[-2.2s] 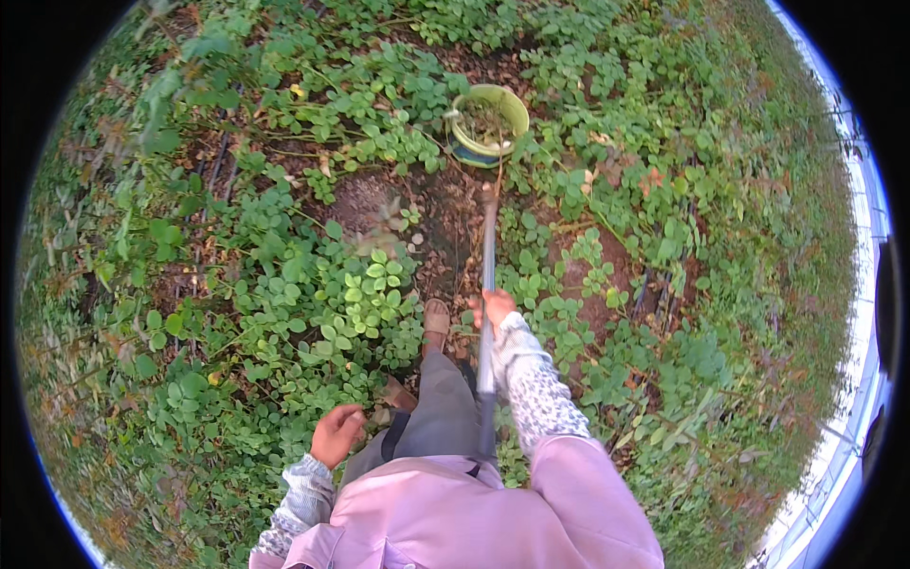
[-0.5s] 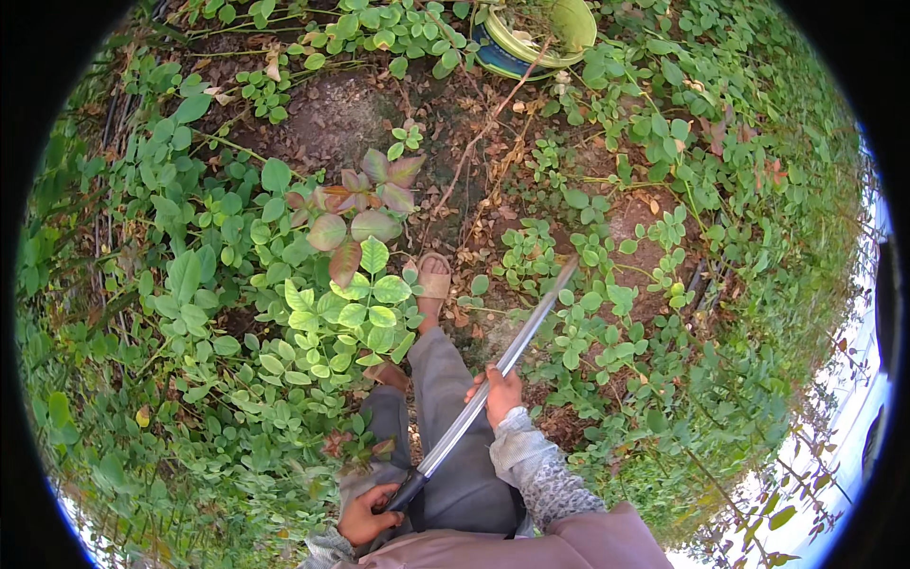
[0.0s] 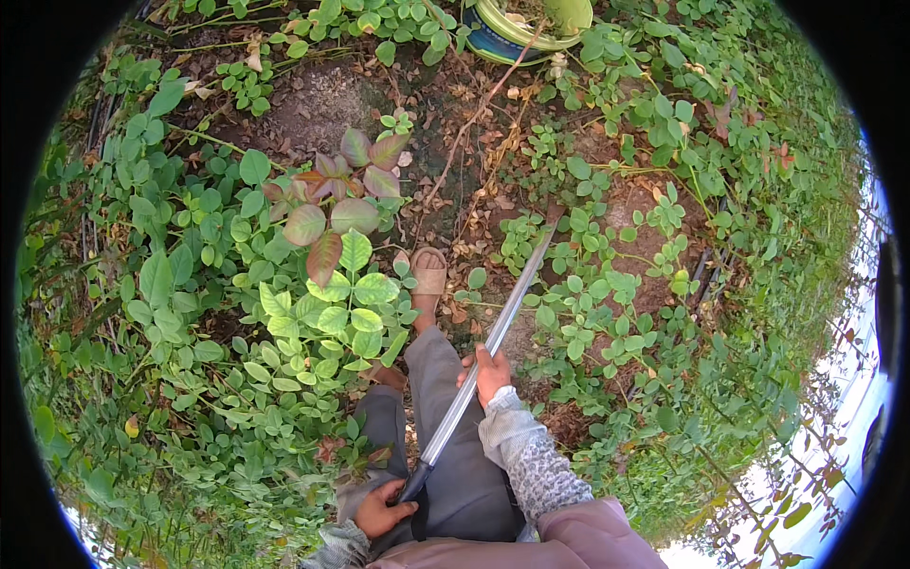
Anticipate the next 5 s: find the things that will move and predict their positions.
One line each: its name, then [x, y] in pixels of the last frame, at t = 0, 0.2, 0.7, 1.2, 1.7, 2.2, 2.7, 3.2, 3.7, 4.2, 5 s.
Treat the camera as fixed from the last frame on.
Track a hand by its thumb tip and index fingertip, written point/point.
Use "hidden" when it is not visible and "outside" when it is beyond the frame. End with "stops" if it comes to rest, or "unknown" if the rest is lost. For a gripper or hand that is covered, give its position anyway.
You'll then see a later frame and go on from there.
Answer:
long metal weeding hoe with black grip: [486, 356] [488, 355] [489, 325] [503, 347] [459, 361] [459, 355] [457, 359] [458, 359] [461, 364] [489, 320] [460, 353]
clump of small-leaved weeds: [546, 185] [546, 185] [546, 185] [546, 185] [546, 185] [546, 185] [557, 180] [576, 182] [581, 185] [588, 185] [581, 195]
left hand: [417, 507]/[411, 488] [419, 500]/[413, 482] [426, 456]/[414, 442] [429, 469]/[422, 452] [381, 520]/[369, 506] [350, 519]/[338, 508] [341, 515]/[328, 502] [339, 519]/[326, 504] [336, 532]/[325, 513] [386, 464]/[377, 451] [348, 515]/[335, 502]
right hand: [482, 345]/[479, 351] [484, 344]/[480, 349] [495, 305]/[482, 317] [512, 315]/[498, 329] [459, 352]/[458, 372] [558, 212]/[584, 212] [557, 202]/[570, 196] [584, 202]/[586, 201] [594, 211]/[594, 208] [598, 211]/[599, 206] [578, 219]/[581, 231]

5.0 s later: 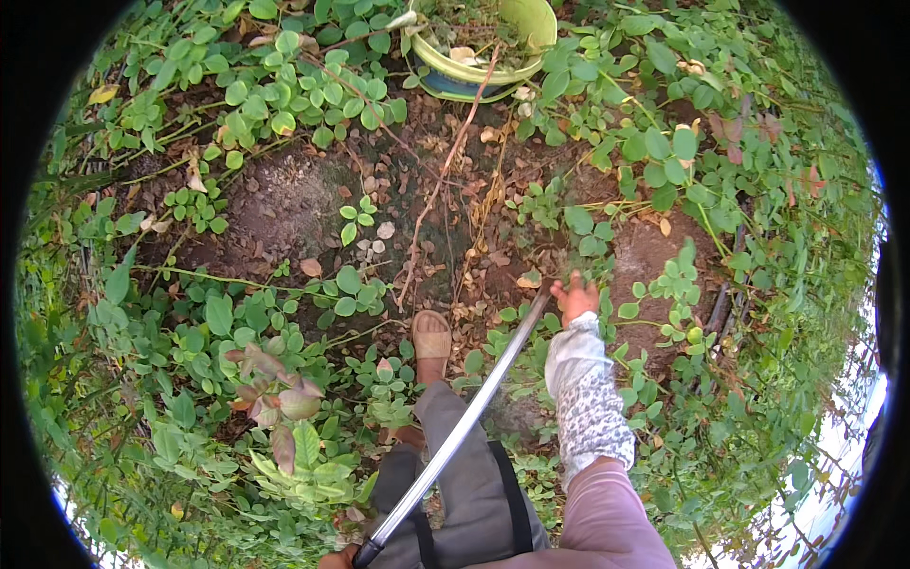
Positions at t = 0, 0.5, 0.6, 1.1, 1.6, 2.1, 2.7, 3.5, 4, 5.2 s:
long metal weeding hoe with black grip: [466, 421] [426, 438] [419, 441] [388, 457] [382, 476] [383, 501] outside [365, 478] hidden outside
clump of small-leaved weeds: [572, 256] [543, 293] [523, 311] [470, 513] hidden hidden hidden hidden hidden hidden
left hand: outside/[357, 561] outside/[358, 568] outside/[357, 567] outside/[343, 559] outside outside outside outside unknown
right hand: [578, 271]/[585, 278] [536, 326]/[546, 325] [524, 345]/[536, 337] [462, 475]/[458, 459] outside/[586, 527] [693, 72]/[677, 91] [398, 521]/[396, 506] [306, 410]/[366, 324] [490, 242]/[450, 239] [493, 158]/[492, 162]

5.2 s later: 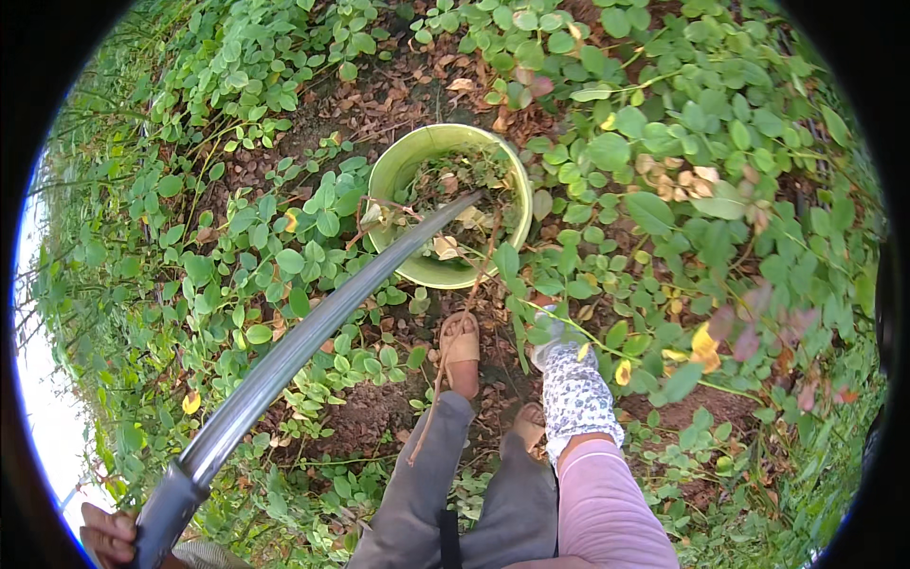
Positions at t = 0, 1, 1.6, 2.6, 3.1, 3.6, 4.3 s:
long metal weeding hoe with black grip: [291, 349] hidden [267, 452] outside hidden hidden hidden
dried stem with tan leaves: hidden [537, 389] [667, 510] hidden [690, 465] [537, 249] [536, 264]
right hand: [532, 297]/[535, 295] [543, 428]/[554, 414] [612, 538]/[622, 526] unknown

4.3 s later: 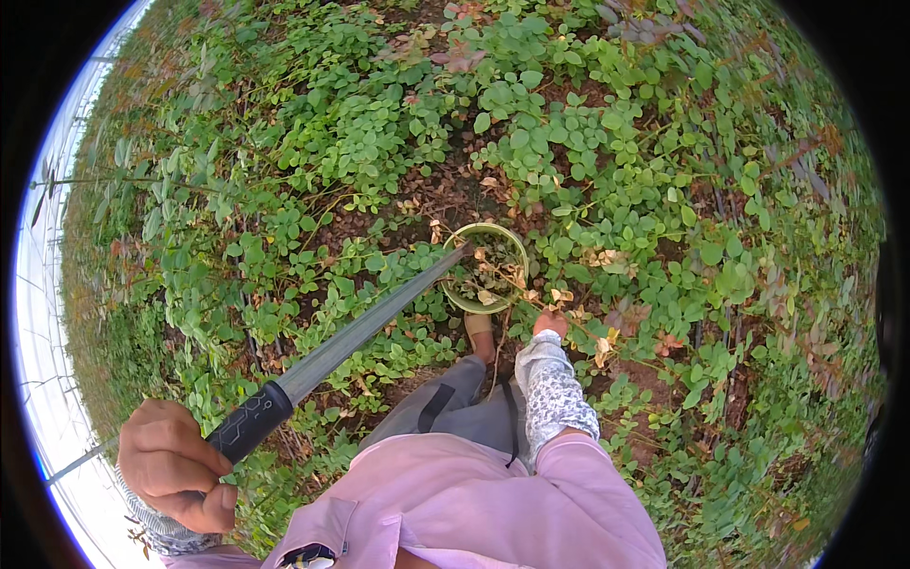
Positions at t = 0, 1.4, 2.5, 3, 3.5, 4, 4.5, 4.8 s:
long metal weeding hoe with black grip: [348, 339] [523, 321] [496, 313] [473, 336] [472, 431] [497, 360] [523, 396] [562, 478]
left hand: [233, 489]/[212, 477] [507, 295]/[491, 290] [459, 219]/[444, 223] [350, 250]/[342, 254] [302, 431]/[295, 419] [456, 339]/[446, 332] [532, 402]/[512, 391] [580, 484]/[566, 474]
right hand: [550, 307]/[545, 313] [541, 402]/[543, 400] [562, 457]/[561, 452] [587, 467]/[581, 464] [577, 464]/[573, 460] [585, 462]/[584, 457] [591, 445]/[593, 438] [568, 452]/[575, 427]

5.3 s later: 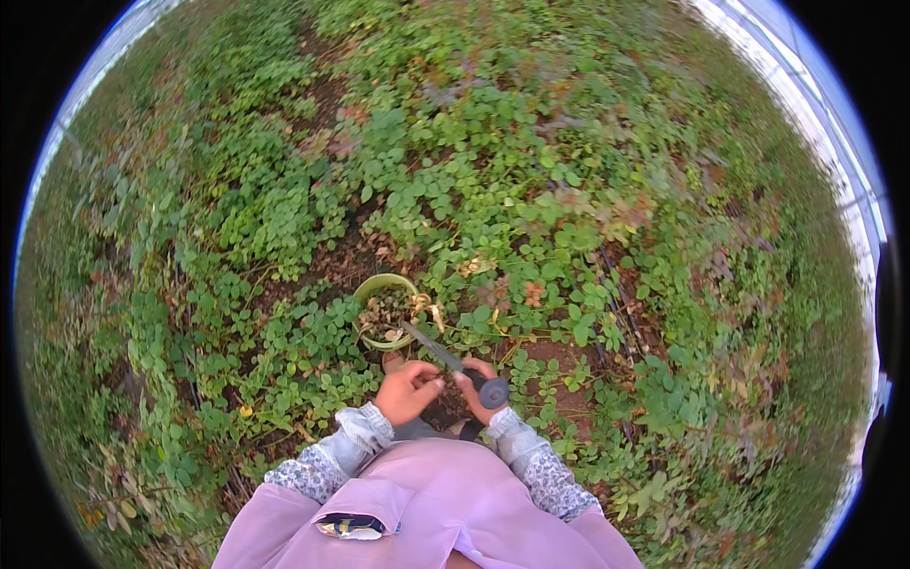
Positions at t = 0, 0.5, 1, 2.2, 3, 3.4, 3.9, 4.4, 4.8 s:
long metal weeding hoe with black grip: [448, 358] [437, 336] [434, 333] [532, 252] [481, 274] [464, 251] [483, 240] [472, 246] [475, 247]
green and blue bucket: [387, 312] [387, 312] [387, 306] [325, 200] [307, 154] [316, 157] [312, 159] [309, 161] [304, 152]
left hand: [438, 387]/[434, 376] [379, 381]/[379, 384] [386, 350]/[388, 354] [318, 227]/[327, 232] [283, 167]/[287, 172] [297, 169]/[301, 174] [291, 166]/[296, 174] [281, 162]/[288, 168] [277, 164]/[282, 170]
right hand: [459, 380]/[465, 368] [463, 369]/[479, 355] [469, 351]/[461, 346] [559, 311]/[540, 319] [450, 329]/[460, 332] [405, 300]/[403, 306] [467, 252]/[486, 249] [479, 239]/[491, 241] [494, 233]/[502, 234]

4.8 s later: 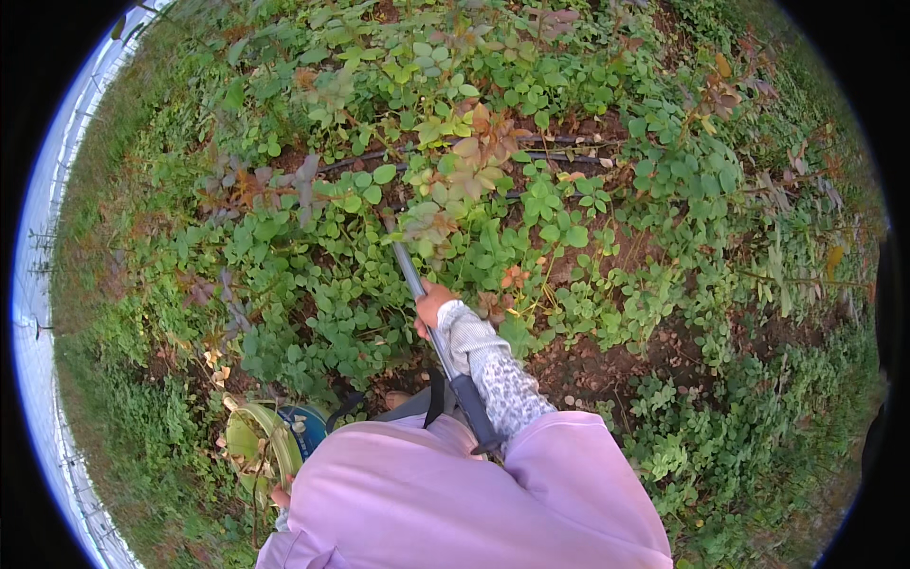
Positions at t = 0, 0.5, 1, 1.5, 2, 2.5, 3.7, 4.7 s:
long metal weeding hoe with black grip: [432, 324] [412, 310] [418, 299] [428, 320] [438, 318] [423, 323] [297, 433] [216, 352]
green and blue bucket: [273, 447] [283, 449] [278, 460] [281, 461] [298, 456] [252, 435] [236, 384] [236, 384]
left hand: [282, 479]/[289, 473] [289, 482]/[298, 479] [291, 489]/[295, 488] [283, 492]/[290, 488] [290, 490]/[299, 485] [232, 456]/[239, 451] [285, 398]/[288, 401] [186, 392]/[197, 397]
right hand: [422, 299]/[423, 282] [401, 290]/[405, 277] [414, 292]/[417, 278] [424, 317]/[425, 302] [437, 325]/[438, 309] [447, 371]/[449, 359] [304, 488]/[313, 479] [329, 304]/[328, 306]

